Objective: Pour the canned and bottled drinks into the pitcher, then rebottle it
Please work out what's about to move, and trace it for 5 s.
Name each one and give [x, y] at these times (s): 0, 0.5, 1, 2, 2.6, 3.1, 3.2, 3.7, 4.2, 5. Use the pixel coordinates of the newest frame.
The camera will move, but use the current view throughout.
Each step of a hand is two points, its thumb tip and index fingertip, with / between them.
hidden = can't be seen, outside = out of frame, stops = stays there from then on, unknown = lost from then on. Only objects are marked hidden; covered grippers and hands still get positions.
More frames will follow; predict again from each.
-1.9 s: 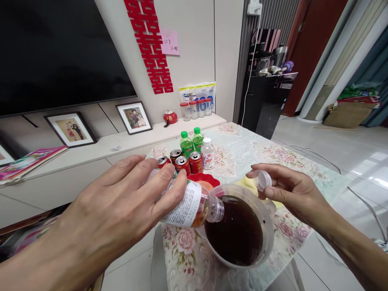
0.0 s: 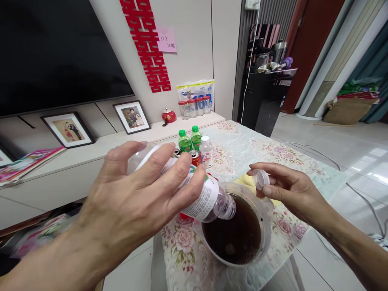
clear plastic bottle with white and yellow label: hidden [191, 188] [194, 181] [192, 177] [217, 155] [212, 153] stops
white bottle cap: [261, 179] [252, 181] [218, 170] [203, 158] [223, 140] [217, 140] stops
orange pitcher lid: [198, 197] [198, 197] [198, 197] [198, 197] [198, 197] [198, 197] [198, 197] [198, 197] [194, 194] [179, 176]
right hand: [260, 191]/[254, 169] [249, 190]/[241, 171] [219, 178]/[209, 162] [199, 163]/[201, 161] [217, 142]/[222, 141] [219, 150]/[221, 150] [215, 166]/[217, 169] [202, 185]/[205, 182] [201, 180]/[207, 180] [204, 160]/[209, 164]

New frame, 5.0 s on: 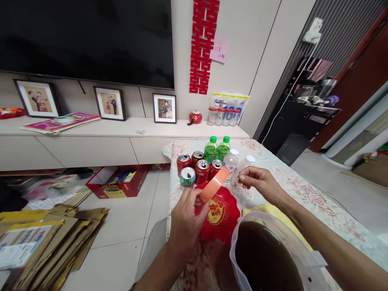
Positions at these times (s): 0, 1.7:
orange pitcher lid: [214, 185] [281, 273]
left hand: [205, 200]/[204, 195] outside/[250, 222]
right hand: [238, 176]/[239, 181] [286, 266]/[302, 280]

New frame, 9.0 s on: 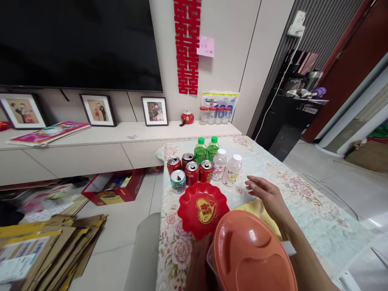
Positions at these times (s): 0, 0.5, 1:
orange pitcher lid: [253, 255] [261, 261] [274, 253]
clear plastic pitcher: [233, 273] [239, 284] [255, 274]
right hand: [250, 185]/[247, 180] [298, 250]/[272, 247] [296, 241]/[294, 251]

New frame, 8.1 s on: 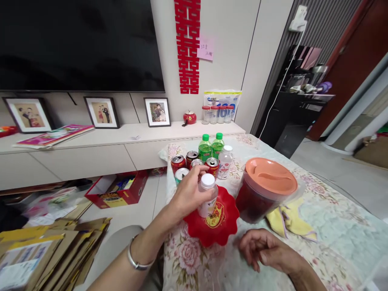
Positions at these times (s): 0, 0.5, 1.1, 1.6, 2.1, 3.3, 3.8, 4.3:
clear plastic bottle with white and yellow label: [207, 198] [212, 196] [213, 196] [212, 195] [210, 192] [212, 191] [215, 190] [216, 191]
white bottle cap: [207, 180] [215, 183] hidden hidden [240, 249] [246, 251] stops
orange pitcher lid: [270, 176] [270, 176] [270, 176] [270, 176] [270, 176] [270, 177] [264, 177] [251, 179]
clear plastic pitcher: [261, 198] [261, 198] [261, 198] [261, 198] [261, 198] [258, 195] [256, 196] [248, 201]
left hand: [212, 190]/[210, 173] [219, 206]/[211, 181] [221, 208]/[213, 186] [219, 208]/[212, 183] [216, 204]/[209, 181] [216, 204]/[210, 181] [220, 206]/[212, 180] [220, 209]/[213, 182]
right hand: [262, 260]/[241, 250] [218, 188]/[218, 182] [214, 188]/[206, 191] [221, 185]/[206, 189] [246, 261]/[237, 252] [296, 182]/[300, 194] [293, 188]/[306, 196] [285, 178]/[292, 178]

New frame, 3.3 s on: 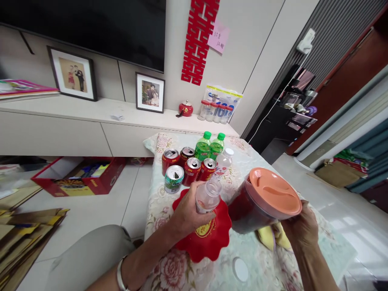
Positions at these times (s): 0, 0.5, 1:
clear plastic pitcher: [257, 208] [257, 210] [259, 220]
right hand: [295, 198]/[294, 210] [294, 205]/[304, 214] [301, 199]/[300, 197]

